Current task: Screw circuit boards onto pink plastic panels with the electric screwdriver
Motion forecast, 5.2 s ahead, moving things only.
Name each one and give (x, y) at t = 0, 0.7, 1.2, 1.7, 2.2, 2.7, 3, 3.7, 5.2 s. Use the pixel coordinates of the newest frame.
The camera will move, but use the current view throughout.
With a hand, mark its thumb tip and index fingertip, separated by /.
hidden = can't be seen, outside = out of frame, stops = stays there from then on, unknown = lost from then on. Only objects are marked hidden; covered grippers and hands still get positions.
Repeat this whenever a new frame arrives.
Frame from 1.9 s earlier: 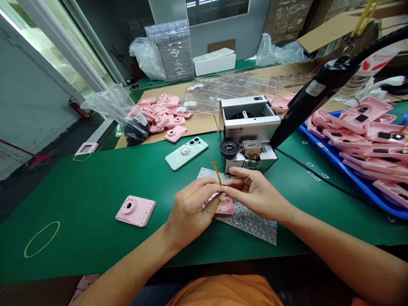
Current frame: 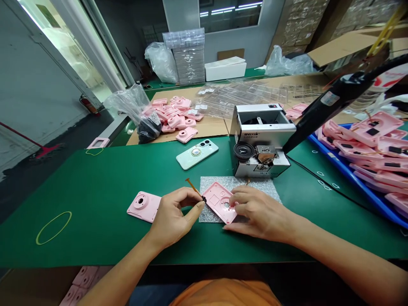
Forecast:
pink plastic panel: (221, 202) (223, 209) (223, 208) (240, 204) (225, 195) (238, 205) stops
small circuit board with orange ribbon cable: (202, 197) (224, 201) (225, 203) (243, 199) (227, 191) (240, 200) stops
black electric screwdriver: (323, 108) (323, 108) (323, 108) (323, 108) (326, 116) (333, 135) (339, 119) hidden (270, 148)
left hand: (204, 203)/(203, 204) (222, 203)/(225, 207) (223, 215)/(224, 209) (241, 223)/(241, 204) (229, 207)/(229, 192) (241, 221)/(242, 203) stops
right hand: (226, 229)/(237, 222) (227, 224)/(219, 205) (280, 175)/(280, 179) (314, 102)/(330, 99) unknown

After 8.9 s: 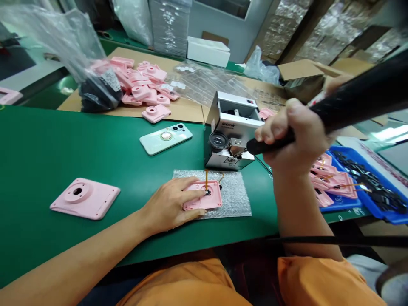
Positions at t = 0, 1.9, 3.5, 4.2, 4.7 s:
pink plastic panel: (85, 198) (85, 198) (85, 198) (93, 203) (97, 191)
small circuit board with orange ribbon cable: (221, 184) (221, 184) (221, 184) (212, 189) (216, 190)
black electric screwdriver: (338, 106) hidden (299, 102) stops
left hand: (203, 211)/(205, 193) (207, 212)/(206, 180) (196, 205)/(205, 189) (75, 219)/(113, 184) (102, 205)/(125, 177)

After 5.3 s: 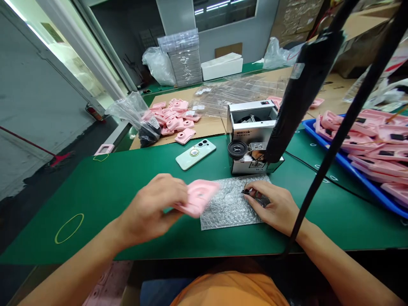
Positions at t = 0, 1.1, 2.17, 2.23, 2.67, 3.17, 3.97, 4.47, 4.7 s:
pink plastic panel: (197, 197) (236, 219) (228, 204) (225, 207) (221, 208) (244, 218) (242, 215) stops
small circuit board with orange ribbon cable: (247, 192) (243, 202) (196, 189) (195, 190) (203, 201) (212, 203) (239, 209) stops
bubble wrap sheet: (235, 202) (235, 202) (236, 221) (236, 221) (242, 230) (239, 218) (238, 210) stops
left hand: (187, 201)/(184, 204) (243, 207)/(245, 200) (207, 197)/(207, 193) (206, 198)/(208, 194) (209, 205)/(210, 201) (218, 207)/(220, 202) (237, 212)/(243, 214) (236, 209)/(236, 216) (240, 217)/(239, 214)
right hand: (248, 194)/(245, 193) (244, 206)/(246, 211) (225, 204)/(232, 198) (226, 199)/(236, 198) (223, 188)/(227, 191) (234, 193)/(240, 203) (242, 225)/(245, 212) (242, 226)/(243, 213) (268, 166)/(277, 167)

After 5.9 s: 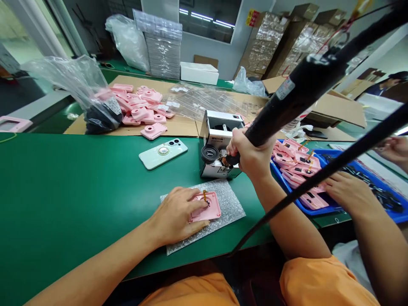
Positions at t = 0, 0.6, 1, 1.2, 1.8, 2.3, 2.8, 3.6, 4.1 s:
black electric screwdriver: (284, 104) (258, 134) (239, 155) (244, 160) (294, 126) (277, 99) (235, 153) (226, 154) (223, 152)
left hand: (208, 222)/(207, 208) (210, 222)/(208, 207) (210, 221)/(208, 207) (210, 221)/(209, 208) (209, 221)/(208, 207) (207, 219)/(208, 206) (209, 219)/(204, 198) stops

